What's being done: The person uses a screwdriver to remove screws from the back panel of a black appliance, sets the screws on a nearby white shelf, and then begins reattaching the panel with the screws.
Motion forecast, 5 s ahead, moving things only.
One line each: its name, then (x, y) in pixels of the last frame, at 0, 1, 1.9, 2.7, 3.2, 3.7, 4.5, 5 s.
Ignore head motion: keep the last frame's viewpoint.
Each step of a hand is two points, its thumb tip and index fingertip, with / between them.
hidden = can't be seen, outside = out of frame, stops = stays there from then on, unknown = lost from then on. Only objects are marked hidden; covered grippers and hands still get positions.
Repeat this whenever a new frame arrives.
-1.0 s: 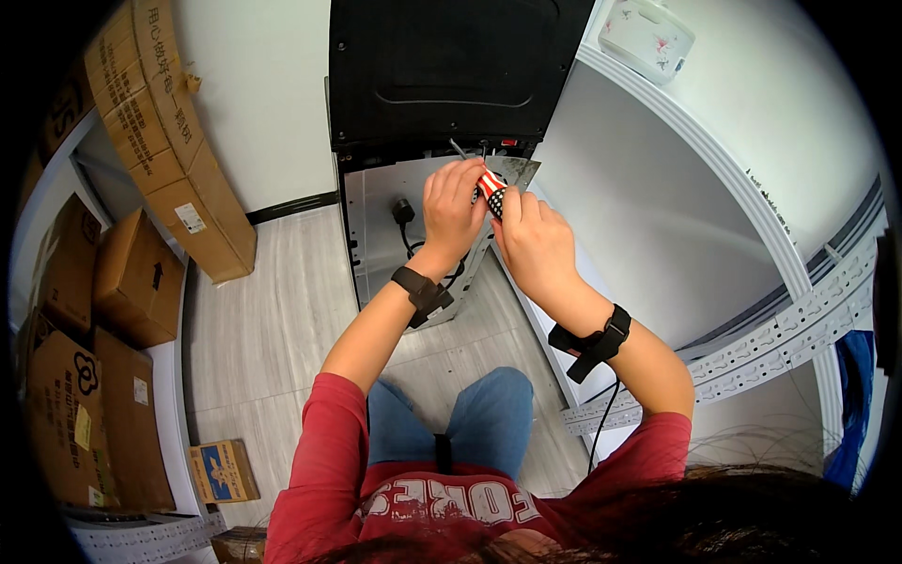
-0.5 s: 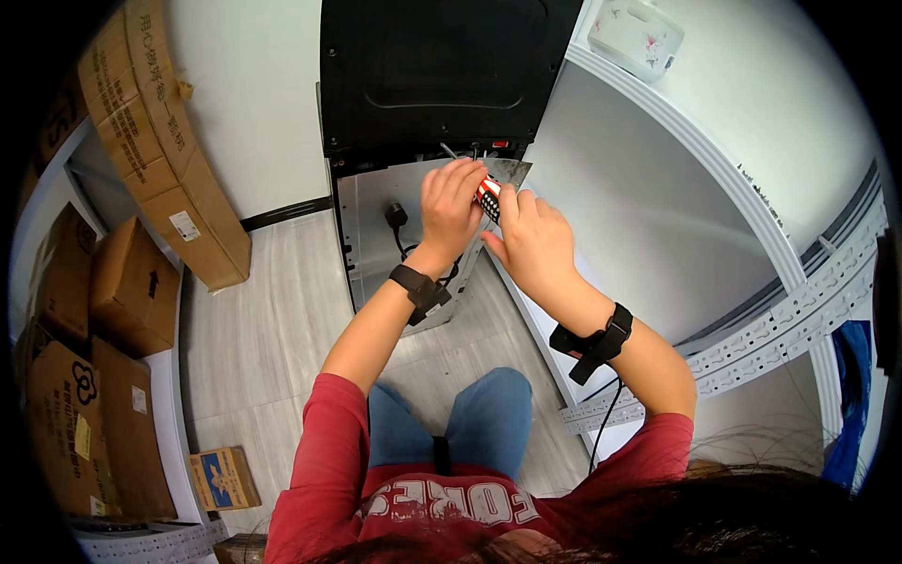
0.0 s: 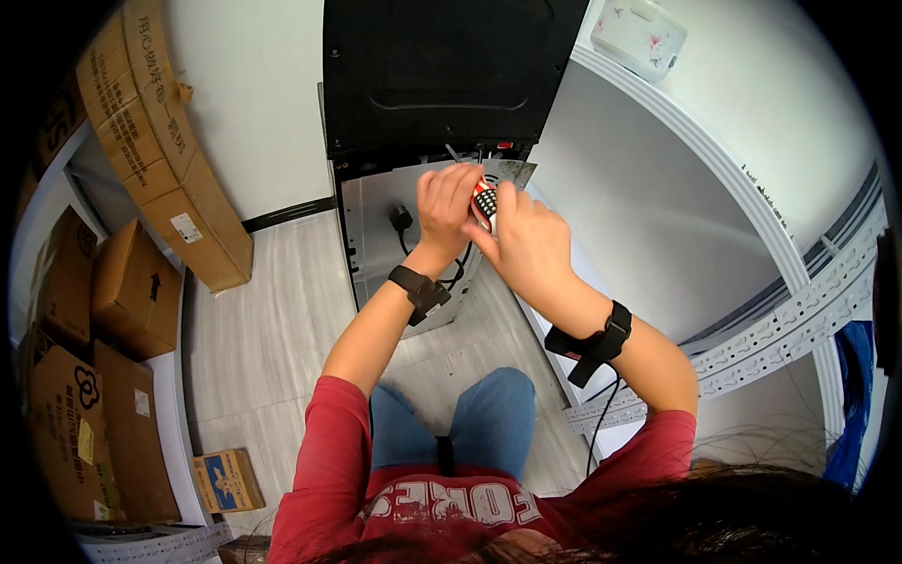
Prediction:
screwdriver with stars-and-stripes handle: (482, 195) (495, 189) (488, 201) (510, 218) (605, 217) (767, 220) (766, 234) (756, 222)
left hand: (482, 193)/(479, 166) (481, 196)/(486, 165) (484, 206)/(494, 176) (505, 220)/(524, 197) (603, 221)/(625, 201) (769, 191)/(769, 185) (750, 206)/(748, 203) (740, 213)/(742, 202)
right hand: (475, 222)/(505, 204) (490, 213)/(530, 206) (490, 229)/(511, 217) (517, 254)/(535, 234) (594, 232)/(603, 236) (756, 221)/(758, 230) (757, 232)/(756, 233) (749, 221)/(747, 218)

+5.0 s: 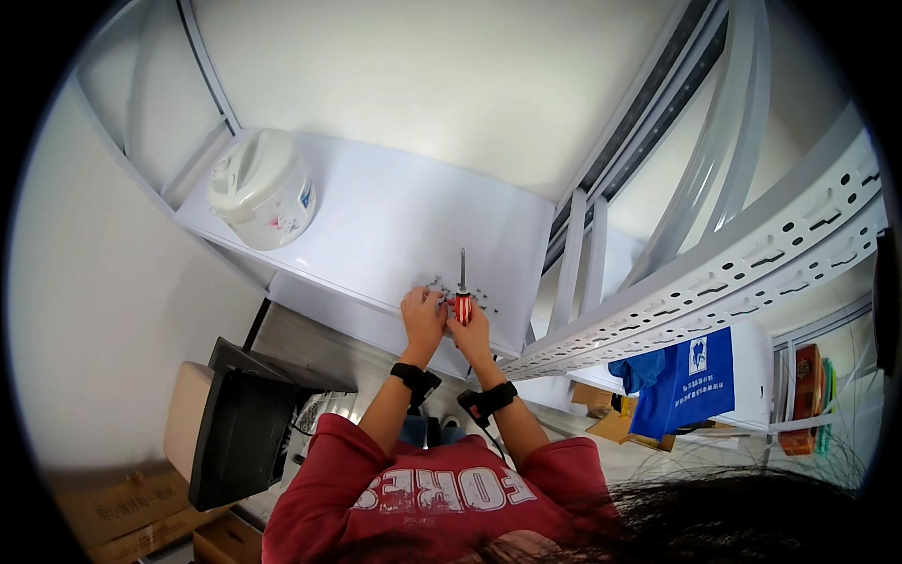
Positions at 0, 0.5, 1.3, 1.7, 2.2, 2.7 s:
screwdriver with stars-and-stripes handle: (462, 299) (464, 302) (447, 338) (429, 366) (409, 393) (385, 452)
small metal screw: hidden hidden (429, 312) (391, 334) (362, 364) (335, 429)
left hand: (443, 305)/(440, 295) (443, 304)/(442, 297) (429, 318)/(427, 312) (390, 340)/(387, 331) (362, 372)/(359, 361) (335, 438)/(333, 427)
right hand: (450, 319)/(452, 300) (452, 320)/(456, 302) (444, 358)/(444, 338) (435, 385)/(434, 373) (415, 413)/(416, 401) (392, 470)/(395, 459)

